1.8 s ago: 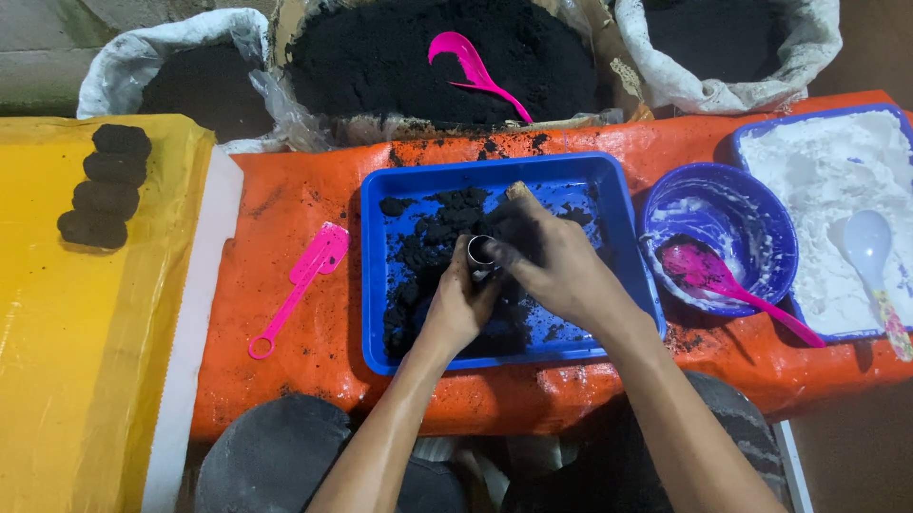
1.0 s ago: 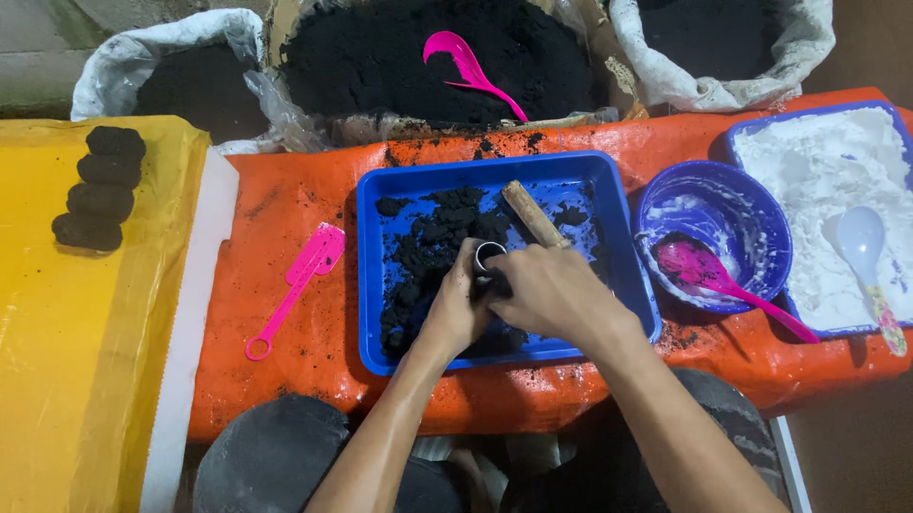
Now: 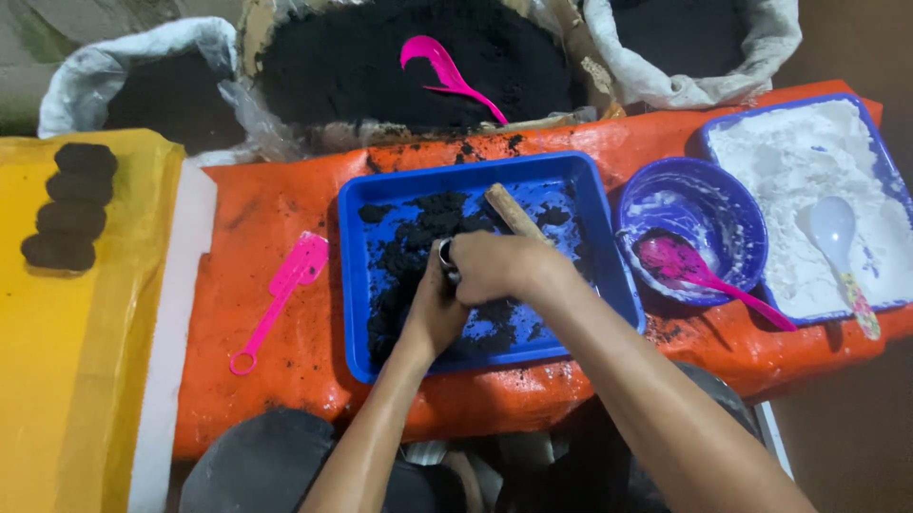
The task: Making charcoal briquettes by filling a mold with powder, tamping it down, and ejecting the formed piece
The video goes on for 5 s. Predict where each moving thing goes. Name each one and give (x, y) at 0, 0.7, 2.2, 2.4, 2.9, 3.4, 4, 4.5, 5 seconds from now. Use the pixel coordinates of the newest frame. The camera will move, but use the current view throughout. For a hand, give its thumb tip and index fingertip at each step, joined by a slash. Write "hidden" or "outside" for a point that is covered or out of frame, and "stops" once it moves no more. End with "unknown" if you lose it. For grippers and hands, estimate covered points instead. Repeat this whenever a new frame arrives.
metal tube mold: (448, 258) (462, 254) (470, 259) (463, 260) stops
wooden tamper stick: (516, 217) (546, 209) (463, 240) (458, 249) (457, 250) (456, 251) hidden hidden hidden
left hand: (477, 279)/(470, 249) (492, 271)/(472, 252) (493, 274)/(477, 233) (498, 270)/(478, 232) (498, 273)/(474, 232) (496, 256)/(484, 271) (486, 251)/(483, 270) (501, 266)/(501, 260) (494, 257)/(490, 248)
right hand: (466, 296)/(473, 287) (556, 235)/(569, 201) (364, 179)/(384, 162) (381, 202)/(384, 170) (406, 196)/(416, 197) (405, 187)/(413, 204) (395, 197)/(415, 233) (432, 186)/(432, 230) (417, 199)/(443, 224)

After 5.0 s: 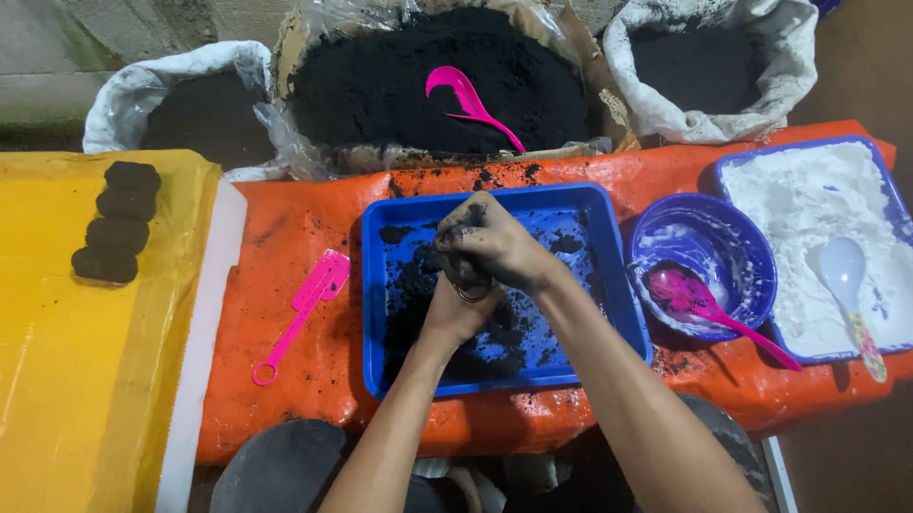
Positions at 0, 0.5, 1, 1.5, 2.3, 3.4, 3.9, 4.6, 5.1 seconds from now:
metal tube mold: (472, 291) (470, 292) (468, 293) (465, 294) (488, 313) (539, 322) (505, 293) (429, 292) (438, 307)
wooden tamper stick: hidden hidden hidden hidden (532, 355) (558, 339) (553, 339) (466, 376) (475, 384)
left hand: (506, 287)/(502, 278) (500, 284)/(482, 303) (502, 293)/(488, 291) (505, 305)/(495, 281) (445, 285)/(444, 280) (442, 311)/(445, 260) (476, 282)/(480, 272) (406, 264)/(386, 234) (452, 261)/(452, 260)
right hand: (438, 238)/(461, 262) (444, 233)/(455, 264) (438, 241)/(446, 270) (433, 247)/(449, 267) (583, 381)/(556, 404) (572, 387)/(546, 395) (568, 379)/(538, 394) (472, 396)/(470, 357) (465, 395)/(464, 378)

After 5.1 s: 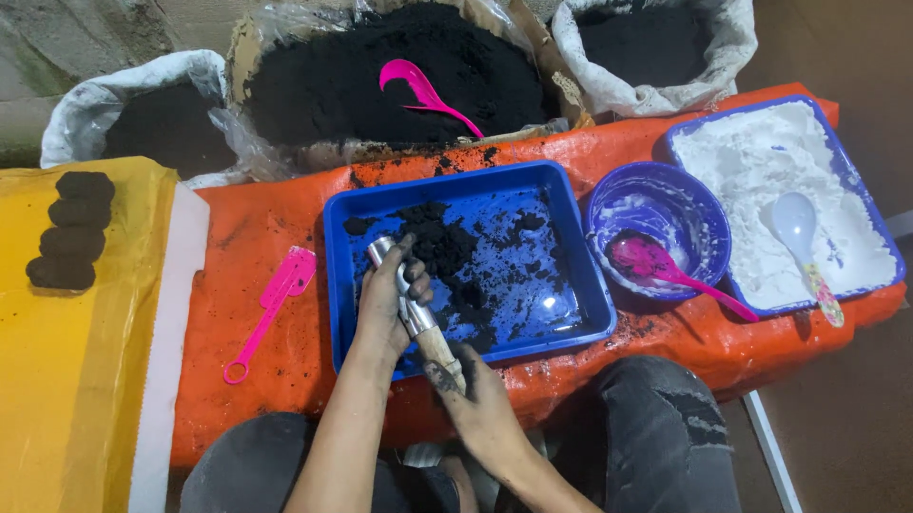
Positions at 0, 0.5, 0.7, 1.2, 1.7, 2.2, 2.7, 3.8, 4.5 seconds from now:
metal tube mold: (401, 286) (415, 296) (416, 297) (420, 297) (427, 301) (430, 302) (437, 308) (435, 305) (447, 297)
wooden tamper stick: (441, 358) (449, 369) (451, 368) (453, 369) (456, 372) (456, 371) (459, 368) (464, 373) (469, 370)
black charcoal briquette: hidden hidden hidden hidden hidden hidden hidden (408, 245) (425, 223)
left hand: (410, 240)/(411, 240) (424, 259)/(432, 264) (426, 260)/(433, 265) (431, 264)/(436, 267) (436, 267)/(441, 272) (437, 270)/(446, 273) (447, 273)/(450, 278) (445, 269)/(451, 273) (405, 248)/(456, 250)
right hand: (431, 369)/(431, 354) (433, 393)/(442, 398) (437, 396)/(454, 398) (433, 397)/(449, 397) (438, 397)/(444, 403) (441, 384)/(444, 394) (437, 384)/(457, 393) (435, 365)/(450, 370) (436, 364)/(453, 360)

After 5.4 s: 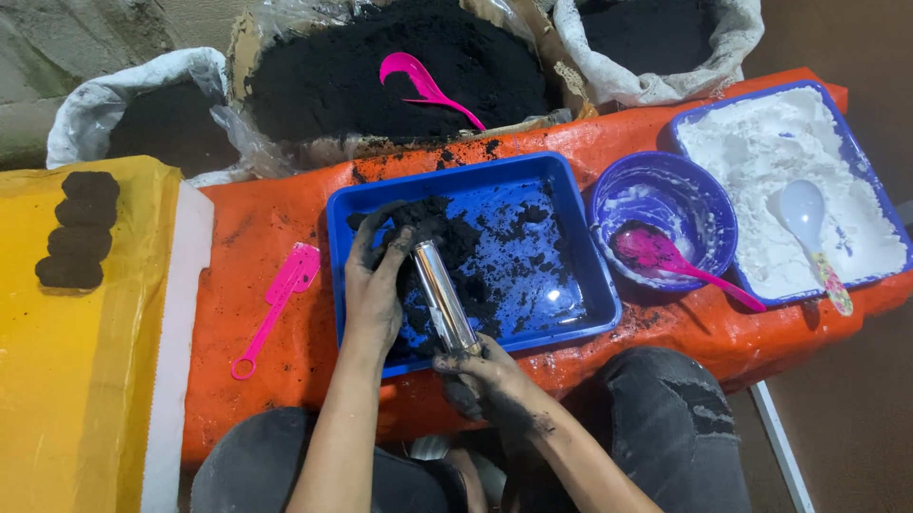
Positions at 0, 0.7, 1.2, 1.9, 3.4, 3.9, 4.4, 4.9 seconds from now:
metal tube mold: (444, 296) (437, 294) (436, 293) (433, 307) (461, 281) stops
wooden tamper stick: (469, 375) (469, 376) (468, 375) (466, 387) (483, 362) stops
black charcoal briquette: (414, 225) (405, 223) (401, 221) (377, 221) (392, 219) (387, 215) (375, 213) (363, 214)
left hand: (408, 233)/(395, 205) (397, 229)/(385, 204) (395, 225)/(383, 202) (368, 216)/(355, 193) (405, 228)/(384, 199) (404, 227)/(381, 194) (375, 223)/(360, 197) (335, 218)/(349, 202)
right hand: (437, 363)/(445, 364) (438, 365)/(442, 362) (440, 366)/(445, 366) (441, 380)/(431, 366) (454, 342)/(463, 351) stops

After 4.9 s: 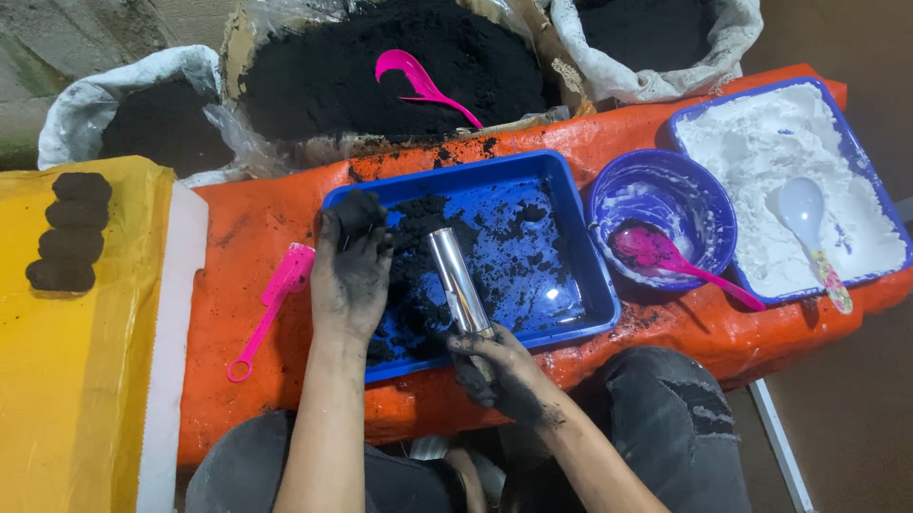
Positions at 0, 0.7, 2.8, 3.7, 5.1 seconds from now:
metal tube mold: (458, 282) (458, 282) (334, 153) (389, 158) (408, 268)
wooden tamper stick: (481, 365) (481, 363) hidden hidden (488, 269)
black charcoal briquette: (358, 215) (363, 223) hidden (279, 224) (41, 302)
left hand: (330, 219)/(345, 202) (357, 221)/(350, 204) unknown
right hand: (451, 341)/(461, 353) (451, 340)/(462, 354) (325, 214)/(344, 206) (388, 221)/(400, 205) (578, 314)/(553, 280)

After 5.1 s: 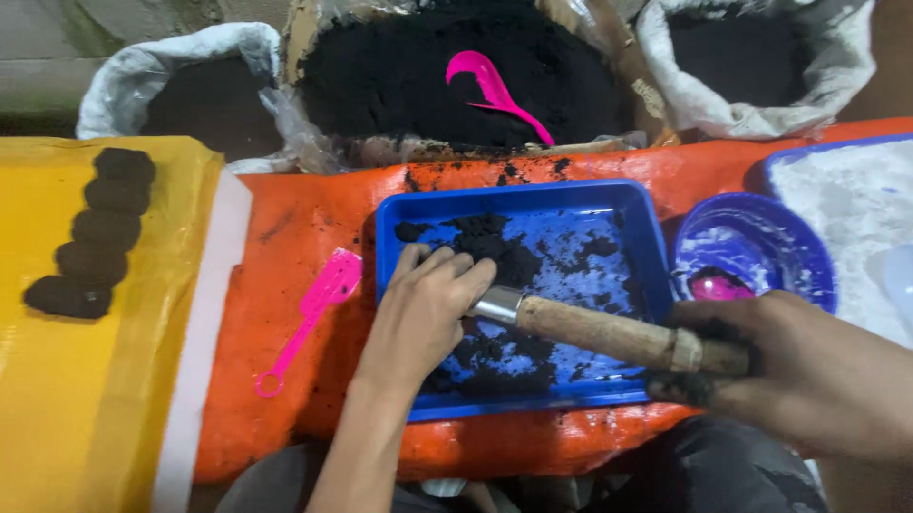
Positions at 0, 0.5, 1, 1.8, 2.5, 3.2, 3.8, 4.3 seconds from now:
metal tube mold: (482, 302) (446, 249) (424, 243) (444, 262) (477, 310) (468, 275) (460, 261) (452, 259)
wooden tamper stick: (621, 336) (642, 277) (595, 278) stops
left hand: (444, 301)/(476, 291) (438, 263)/(430, 248) (439, 247)/(419, 242) (452, 277)/(439, 244) (479, 282)/(492, 282) (471, 282)/(471, 255) (488, 268)/(474, 253) (489, 264)/(470, 256)
right hand: (691, 389)/(656, 340) (648, 322)/(666, 302) (476, 376)/(462, 327) (498, 305)/(480, 284) (489, 297)/(485, 280) (491, 279)/(490, 261) (556, 217)/(545, 241) (550, 263)/(551, 225)

